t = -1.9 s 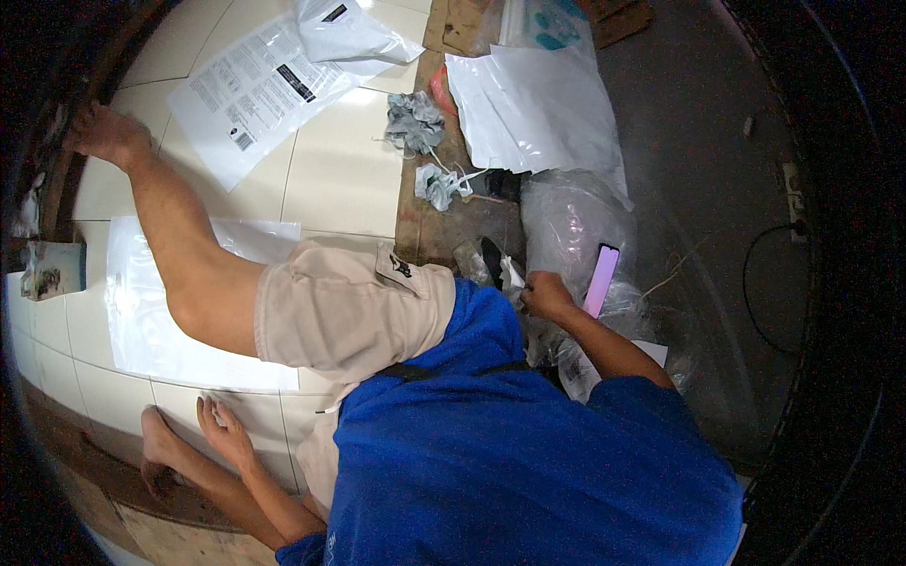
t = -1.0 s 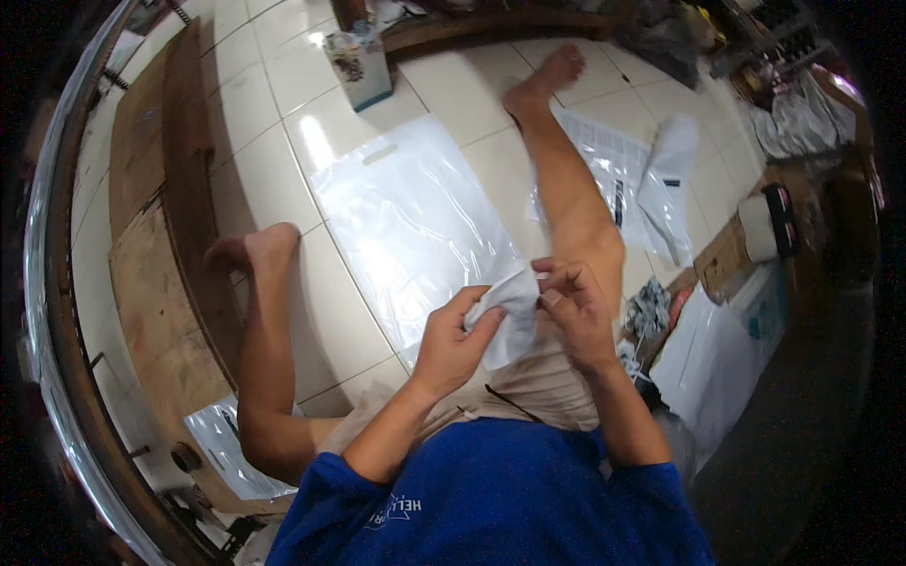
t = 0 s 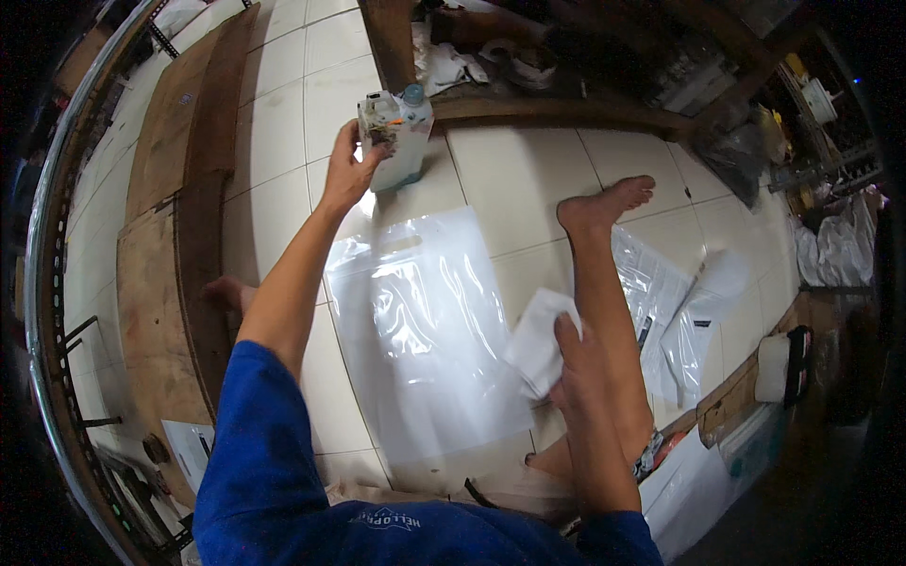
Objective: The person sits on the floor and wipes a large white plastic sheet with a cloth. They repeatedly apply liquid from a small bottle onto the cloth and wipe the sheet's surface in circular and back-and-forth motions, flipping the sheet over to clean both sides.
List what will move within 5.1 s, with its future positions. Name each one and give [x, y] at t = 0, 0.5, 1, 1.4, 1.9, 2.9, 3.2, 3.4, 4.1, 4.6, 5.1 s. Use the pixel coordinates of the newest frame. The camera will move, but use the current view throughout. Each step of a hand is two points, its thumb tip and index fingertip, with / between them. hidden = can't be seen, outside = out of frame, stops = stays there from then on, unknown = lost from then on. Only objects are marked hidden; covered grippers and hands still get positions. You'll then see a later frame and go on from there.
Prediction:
white wiping cloth: [539, 341] [497, 364] [500, 392] [491, 389] [450, 402] [447, 400] [447, 398] [447, 399] [480, 332] [553, 299] [584, 336]
stained plastic bottle of liquid: [395, 137] [407, 387] [364, 447] [363, 464] [355, 474] [383, 502] [386, 509] [388, 508] [379, 372] [380, 146] [399, 176]
left hand: [386, 148]/[368, 122] [404, 397]/[393, 347] [379, 427]/[405, 383] [388, 430]/[435, 397] [396, 420]/[440, 388] [432, 417]/[461, 387] [437, 415]/[469, 384] [439, 415]/[468, 384] [372, 308]/[416, 258] [378, 155]/[364, 129] [420, 269]/[398, 230]
right hand: [558, 320]/[544, 312] [501, 365]/[491, 350] [516, 390]/[499, 372] [495, 404]/[484, 374] [474, 399]/[463, 366] [477, 399]/[472, 356] [479, 393]/[476, 351] [479, 393]/[476, 350] [493, 345]/[490, 298] [564, 310]/[562, 277] [586, 348]/[601, 330]

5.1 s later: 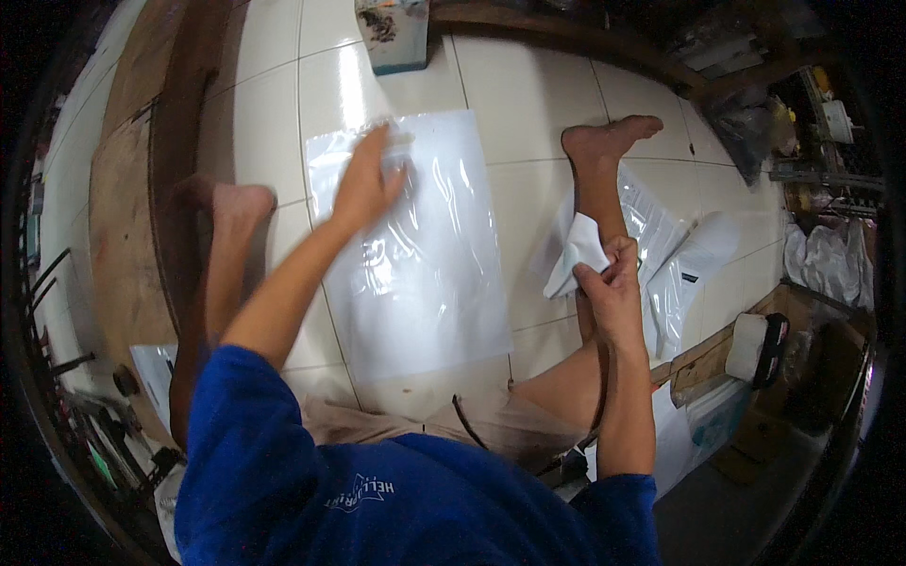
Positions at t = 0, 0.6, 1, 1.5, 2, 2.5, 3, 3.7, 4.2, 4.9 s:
white wiping cloth: [576, 255] [486, 282] [462, 317] [443, 198] [443, 331] [440, 334] [447, 337] [436, 203] [422, 167] [411, 169]
left hand: [402, 168]/[382, 126] [433, 328]/[443, 304] [476, 379]/[477, 347] [479, 385]/[484, 351] [472, 388]/[473, 363] [472, 389]/[475, 362] stops
right hand: [578, 267]/[595, 251] [506, 290]/[499, 279] [478, 337]/[474, 332] [461, 211]/[448, 201] [470, 350]/[460, 339] [465, 349]/[458, 342] [468, 348]/[465, 344] [444, 215]/[439, 209] [434, 175]/[432, 172] [421, 180]/[421, 174]

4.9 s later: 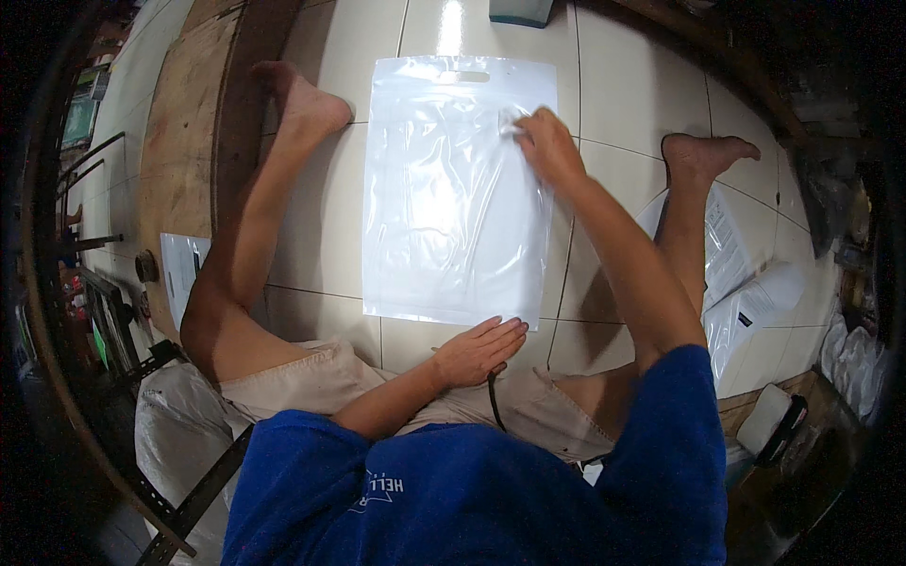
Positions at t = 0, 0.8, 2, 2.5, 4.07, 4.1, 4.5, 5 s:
white wiping cloth: [510, 122] [473, 251] [531, 115] [544, 127] [450, 287] [442, 303] [461, 112] [461, 111]
right hand: [517, 135]/[518, 130] [483, 258]/[475, 251] [541, 125]/[539, 116] [551, 141]/[553, 133] [463, 266]/[457, 259] [458, 293]/[450, 285] [470, 124]/[473, 119] [477, 122]/[473, 117]

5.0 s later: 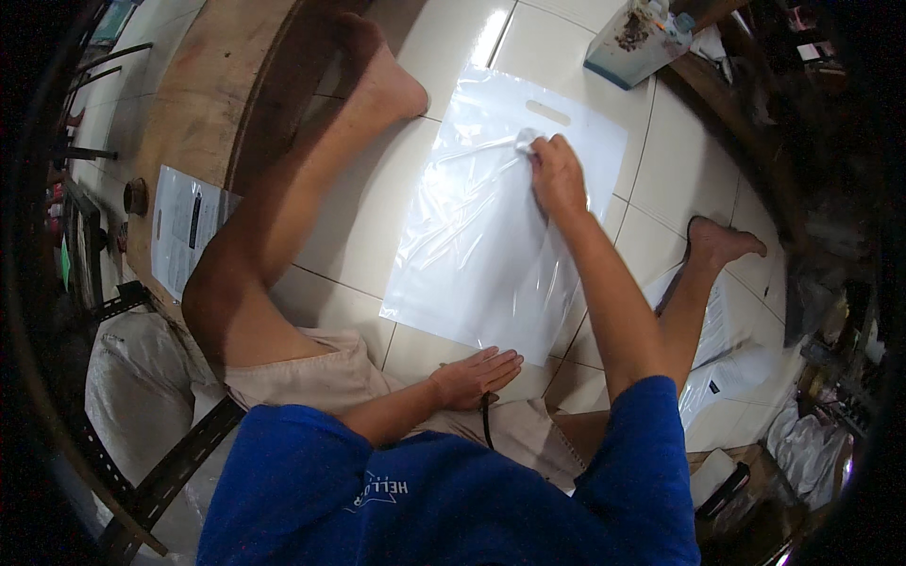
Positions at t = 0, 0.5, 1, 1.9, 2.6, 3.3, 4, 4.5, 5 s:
white wiping cloth: [527, 140] [533, 162] [501, 227] [513, 150] [480, 182] [443, 249] [456, 224] [454, 250] [416, 307]
left hand: [497, 398]/[517, 368] [496, 399]/[515, 368] [492, 398]/[510, 370] [493, 395]/[515, 364] [474, 382]/[484, 339] [479, 390]/[486, 344] stops
right hand: [538, 156]/[536, 151] [545, 178]/[544, 174] [510, 239]/[508, 233] [523, 164]/[521, 157] [485, 202]/[484, 190] [461, 261]/[454, 252] [468, 240]/[467, 233] [472, 259]/[467, 253] [437, 319]/[426, 311]

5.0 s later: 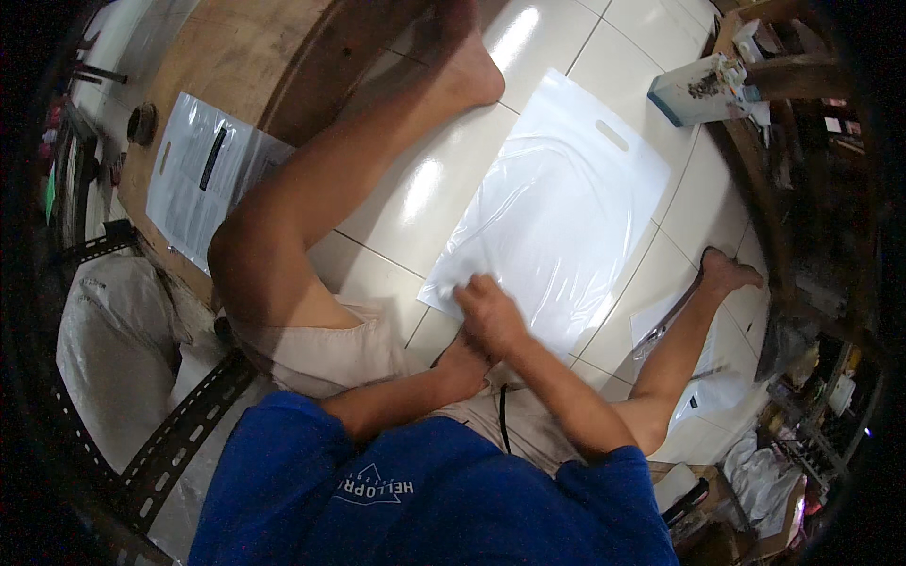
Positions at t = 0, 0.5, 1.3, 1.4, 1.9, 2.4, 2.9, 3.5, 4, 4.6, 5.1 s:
white wiping cloth: [449, 290] [534, 159] [519, 222] [500, 238] [464, 266] [483, 221] [457, 276] [438, 273] [450, 241] [437, 276] [464, 255]
left hand: [493, 381]/[508, 337] [487, 385]/[511, 337] [474, 322]/[471, 278] [446, 298]/[435, 248] [440, 307]/[426, 255] [440, 310]/[410, 249] [442, 308]/[411, 246] unknown
right hand: [469, 306]/[458, 295] [540, 167]/[542, 158] [525, 218]/[532, 209] [504, 247]/[509, 236] [474, 287]/[475, 277] [489, 234]/[487, 229] [468, 283]/[462, 272] [452, 285]/[448, 275] [465, 252]/[461, 247] [452, 281]/[446, 276] [470, 265]/[474, 256]

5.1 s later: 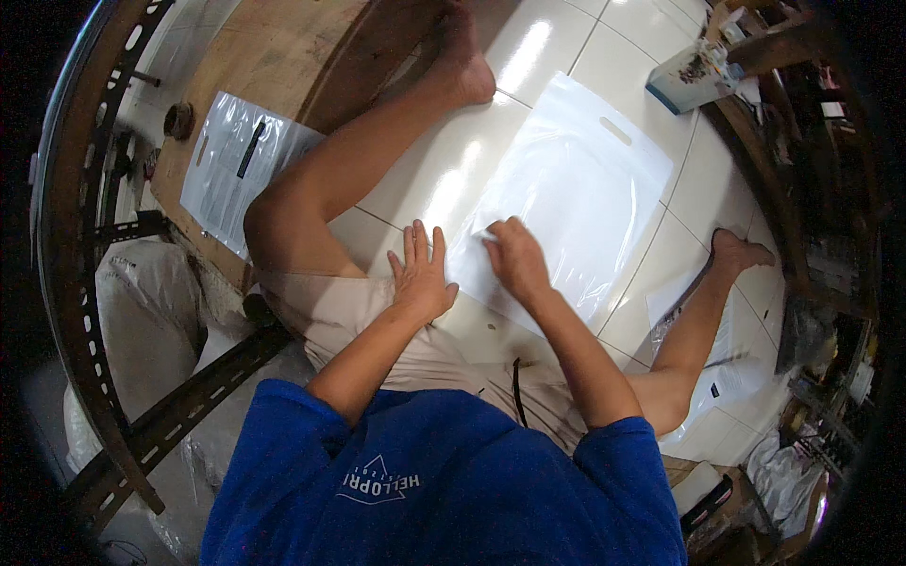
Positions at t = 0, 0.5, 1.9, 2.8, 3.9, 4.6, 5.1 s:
white wiping cloth: [483, 233] [509, 154] [542, 117] [515, 191] [618, 223] [568, 259] [544, 269]
large plain white plastic bag: [563, 205] [563, 205] [568, 204] [560, 243] stops
left hand: [453, 288]/[434, 229] [450, 293]/[432, 234] [521, 155]/[531, 115] [503, 216]/[511, 158] [507, 203]/[512, 152] [562, 234]/[564, 223] [551, 232]/[555, 213]
right hand: [488, 243]/[492, 235] [516, 168]/[513, 163] [544, 137]/[543, 132] [518, 202]/[519, 197] [625, 224]/[617, 225] [595, 256]/[585, 237] [551, 284]/[554, 253]

